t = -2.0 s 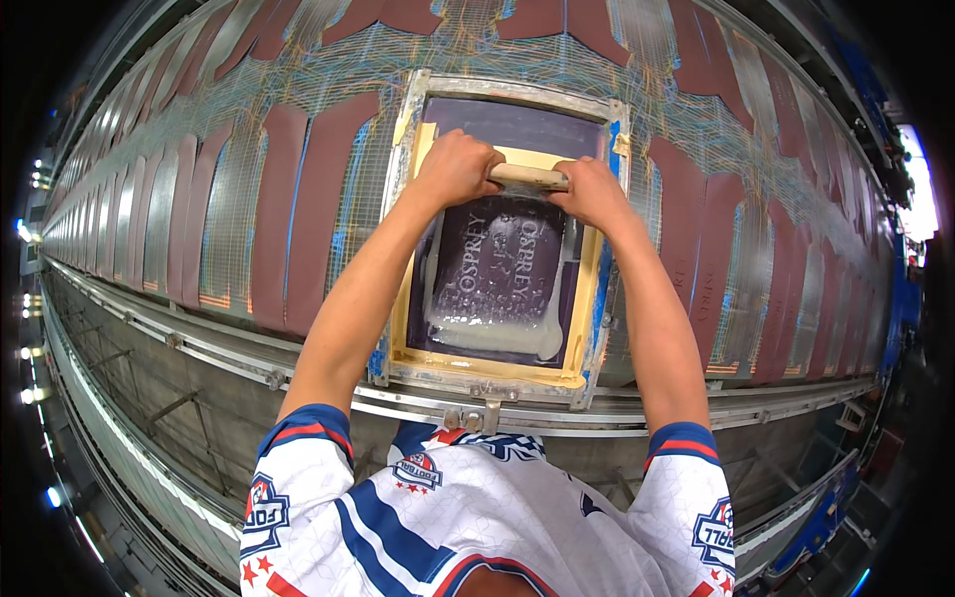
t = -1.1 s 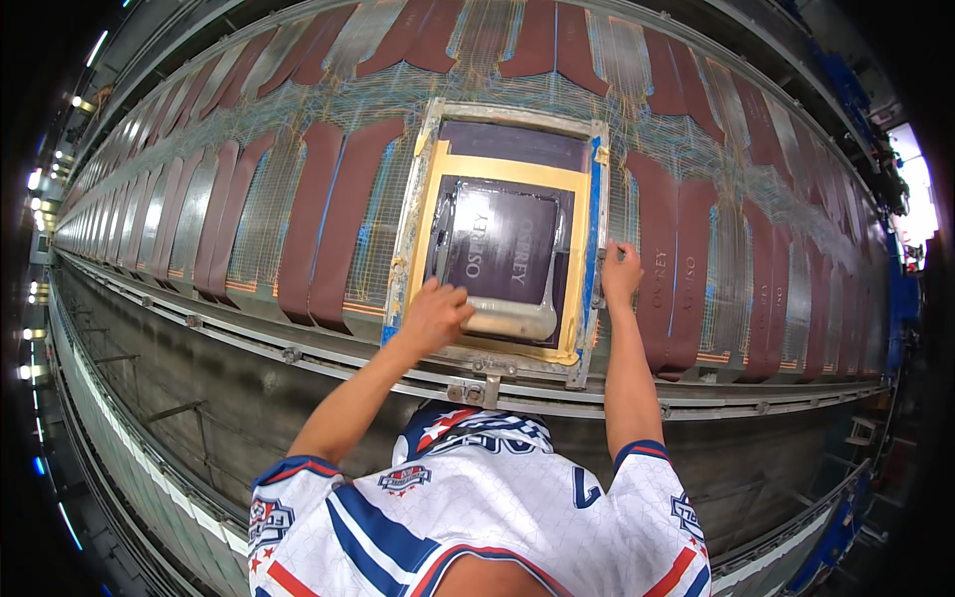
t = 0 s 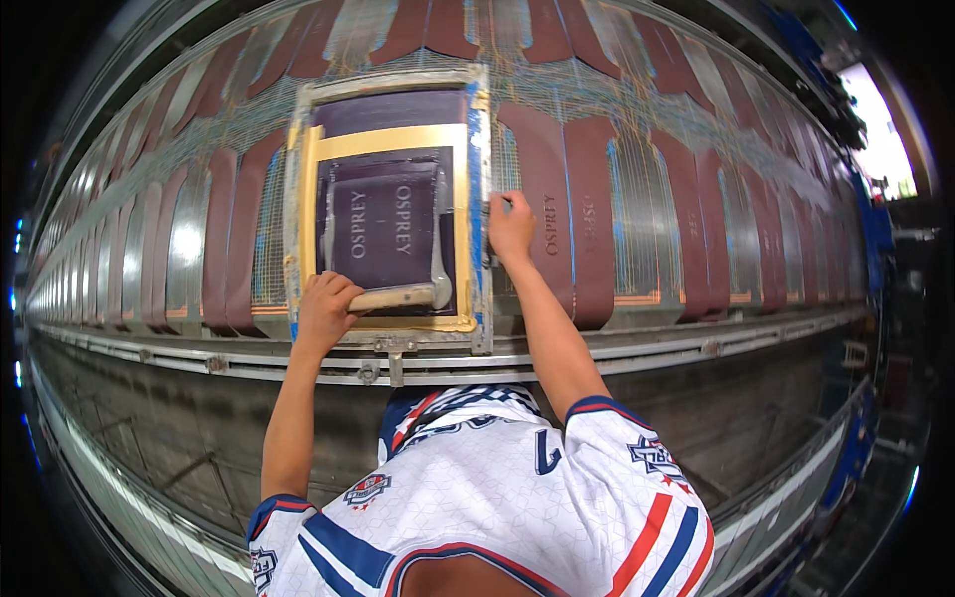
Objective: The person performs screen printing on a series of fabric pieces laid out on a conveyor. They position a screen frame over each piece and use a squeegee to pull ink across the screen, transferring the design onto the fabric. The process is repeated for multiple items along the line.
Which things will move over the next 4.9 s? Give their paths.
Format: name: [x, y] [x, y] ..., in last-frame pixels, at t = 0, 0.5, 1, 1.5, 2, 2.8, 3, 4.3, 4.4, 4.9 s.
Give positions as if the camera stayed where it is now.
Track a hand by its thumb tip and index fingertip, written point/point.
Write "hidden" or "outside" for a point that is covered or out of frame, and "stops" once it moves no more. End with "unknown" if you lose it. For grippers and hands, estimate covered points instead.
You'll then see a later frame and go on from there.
metal screen printing frame with yellow tape: [391, 212] [388, 218] [384, 216] [384, 216] [384, 216] [391, 220] [387, 215] [330, 207] [332, 209] [329, 202]
wooden-handled squeegee: [388, 298] [387, 278] [392, 174] [390, 240] [396, 171] [389, 282] [388, 202] [325, 280] [329, 235] [340, 225]
left hand: [361, 312]/[363, 294] [356, 287]/[357, 274] [371, 190]/[370, 175] [367, 253]/[367, 236] [377, 188]/[373, 176] [362, 289]/[360, 275] [362, 217]/[358, 206] [305, 290]/[304, 275] [304, 250]/[302, 236] [318, 235]/[317, 222]
right hand: [495, 194]/[502, 198] [489, 200]/[501, 202] [418, 188]/[424, 174] [420, 249]/[422, 232] [423, 186]/[429, 174] [503, 197]/[511, 206] [502, 197]/[510, 205] [451, 190]/[464, 197] [429, 186]/[447, 187] [375, 234]/[374, 216]

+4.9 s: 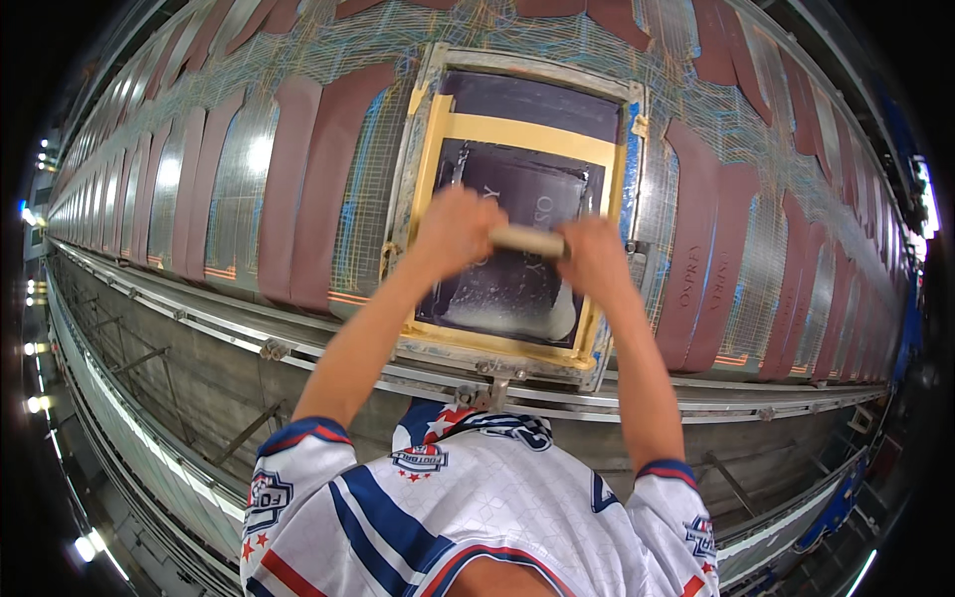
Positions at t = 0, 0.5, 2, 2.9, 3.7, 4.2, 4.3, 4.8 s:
metal screen printing frame with yellow tape: [516, 216] [516, 216] [517, 206] [336, 192] stops
wooden-handled squeegee: [521, 240] [535, 171] [534, 171] [301, 288] [313, 263] [260, 183] [262, 183] [322, 193]
left hand: [491, 245]/[494, 232] [504, 189]/[503, 170] [494, 177]/[500, 169] [273, 282]/[280, 274] [294, 234]/[299, 235] [265, 215]/[252, 213] [269, 214]/[256, 214] [295, 201]/[297, 185]
right hand: [558, 260]/[562, 241] [566, 198]/[577, 183] [648, 228]/[653, 238] [442, 180]/[456, 183] [465, 335]/[471, 328] [464, 349]/[467, 345] [464, 350]/[467, 346] [359, 210]/[372, 174]

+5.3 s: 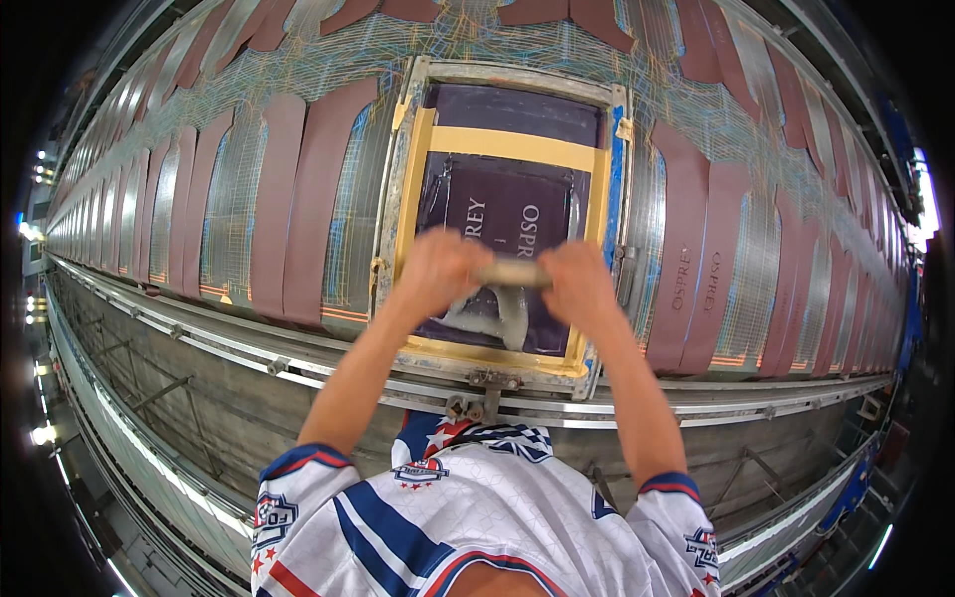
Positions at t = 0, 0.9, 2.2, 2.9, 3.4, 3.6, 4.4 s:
metal screen printing frame with yellow tape: [504, 225] [504, 225] [506, 220] [474, 207] stops
wooden-handled squeegee: [509, 273] [501, 287] [494, 341] [463, 313] [485, 158] [486, 156] [489, 148]
left hand: [478, 276]/[486, 259] [474, 286]/[477, 273] [451, 333]/[467, 323] [427, 320]/[431, 306] [445, 175]/[438, 157] [454, 173]/[446, 157] [461, 163]/[451, 145]
right hand: [544, 286]/[546, 267] [533, 296]/[542, 277] [643, 218]/[648, 228] [602, 209]/[606, 220] [514, 178]/[534, 162] [516, 187]/[530, 167] [524, 171]/[534, 151]

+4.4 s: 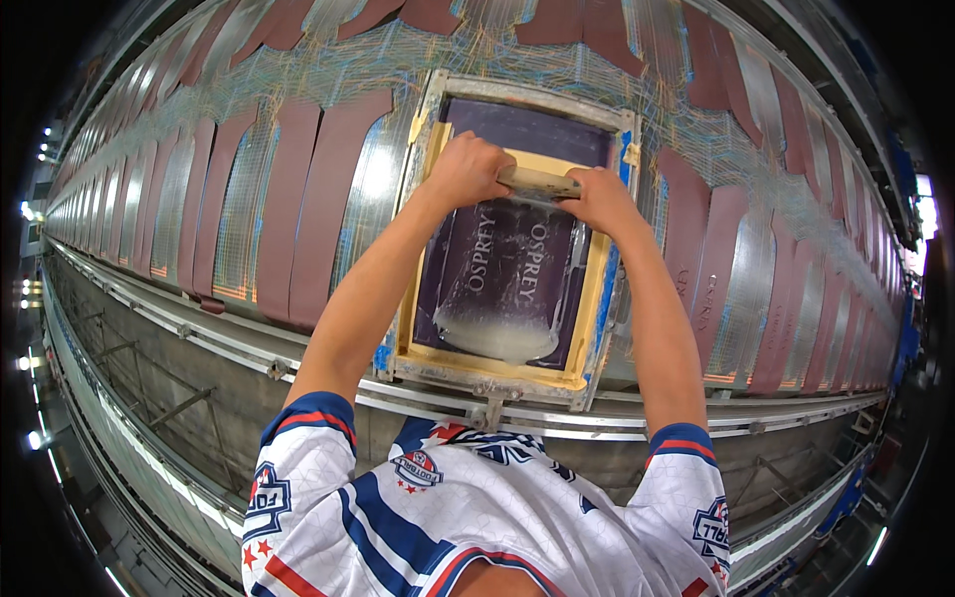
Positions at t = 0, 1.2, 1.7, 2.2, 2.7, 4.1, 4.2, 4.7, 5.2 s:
metal screen printing frame with yellow tape: [512, 240] [392, 214] [331, 215] [315, 210] [315, 210] [322, 218] [319, 215] [215, 205] [224, 206]
wooden-handled squeegee: [531, 184] [379, 305] [304, 337] [315, 180] [311, 283] [314, 300] [312, 297] [207, 273] [210, 276]
left hand: [506, 196]/[497, 178] [349, 308]/[353, 295] [279, 327]/[284, 318] [296, 189]/[288, 178] [293, 281]/[289, 271] [292, 298]/[290, 288] [289, 296]/[287, 288] [195, 280]/[191, 265] [195, 278]/[196, 267]
right hand: [561, 207]/[570, 188] [537, 220]/[541, 229] [449, 208]/[458, 220] [343, 179]/[367, 158] [340, 294]/[336, 274] [452, 205]/[466, 214] [450, 201]/[463, 212] [287, 191]/[293, 180] [293, 197]/[303, 191]

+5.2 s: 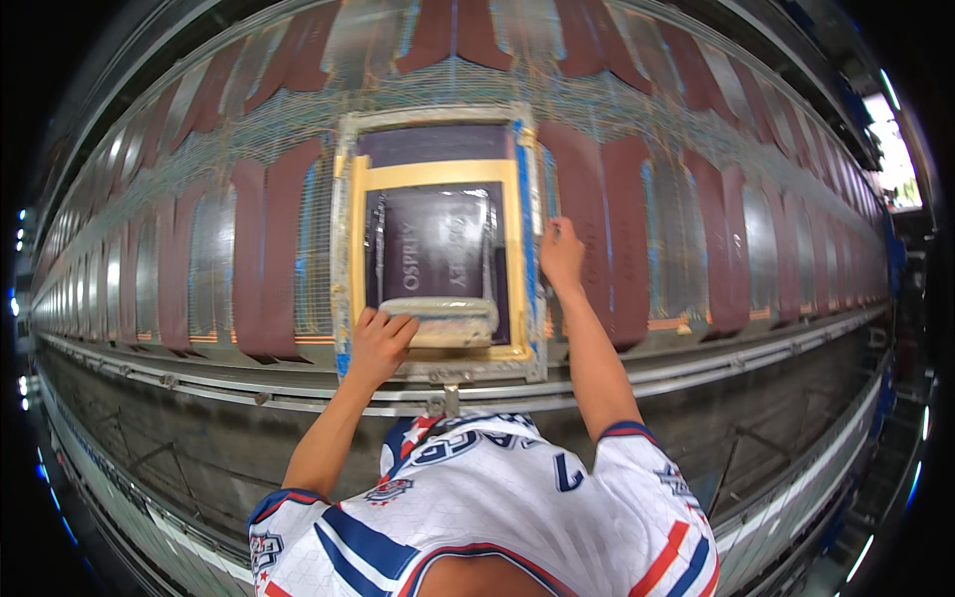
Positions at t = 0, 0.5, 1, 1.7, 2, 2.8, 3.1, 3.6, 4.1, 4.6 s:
metal screen printing frame with yellow tape: [437, 243] [434, 241] [434, 241] [434, 241] [433, 240] [297, 249] [293, 251] [305, 255] [280, 254] [280, 254]
wooden-handled squeegee: [440, 331] [430, 193] [444, 312] [455, 279] [455, 320] [299, 329] [287, 354] [288, 281] [286, 210] [295, 292]
left hand: [403, 341]/[414, 325] [412, 204]/[405, 193] [419, 322]/[418, 311] [425, 290]/[426, 283] [427, 327]/[427, 319] [276, 343]/[276, 326] [264, 365]/[267, 349] [263, 291]/[269, 275] [275, 226]/[274, 213] [282, 304]/[279, 292]
right hand: [549, 228]/[550, 222] [461, 203]/[469, 184] [481, 323]/[475, 304] [488, 289]/[480, 268] [548, 220]/[555, 218] [397, 226]/[412, 226] [382, 229]/[397, 233] [384, 236]/[401, 237] [302, 219]/[312, 204] [320, 301]/[318, 284]

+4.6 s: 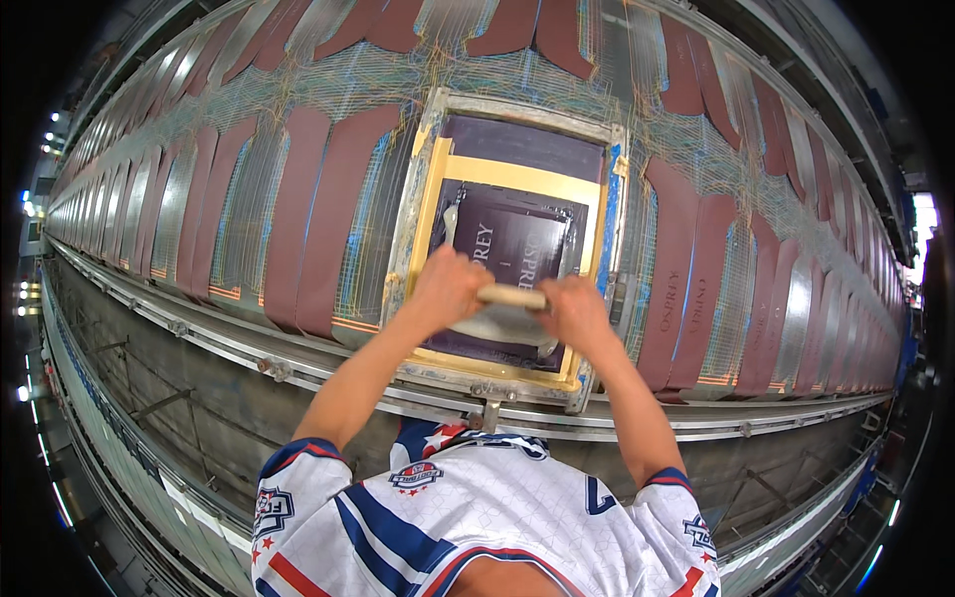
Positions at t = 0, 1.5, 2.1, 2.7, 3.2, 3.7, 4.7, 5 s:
wooden-handled squeegee: [506, 297] [515, 211] [501, 340] [484, 366] [517, 208] [495, 334] [493, 323] [500, 320]
left hand: [481, 305]/[483, 290] [488, 217]/[488, 203] [462, 347]/[475, 332] [443, 369]/[463, 355] [482, 218]/[481, 201] [464, 343]/[473, 329] [465, 326]/[471, 316] [467, 322]/[473, 309]
right hand: [537, 315]/[543, 296] [615, 260]/[620, 267] [619, 253]/[621, 259] [611, 256]/[612, 260] [546, 225]/[558, 207] [521, 347]/[528, 332] [514, 337]/[525, 314] [617, 253]/[621, 259]

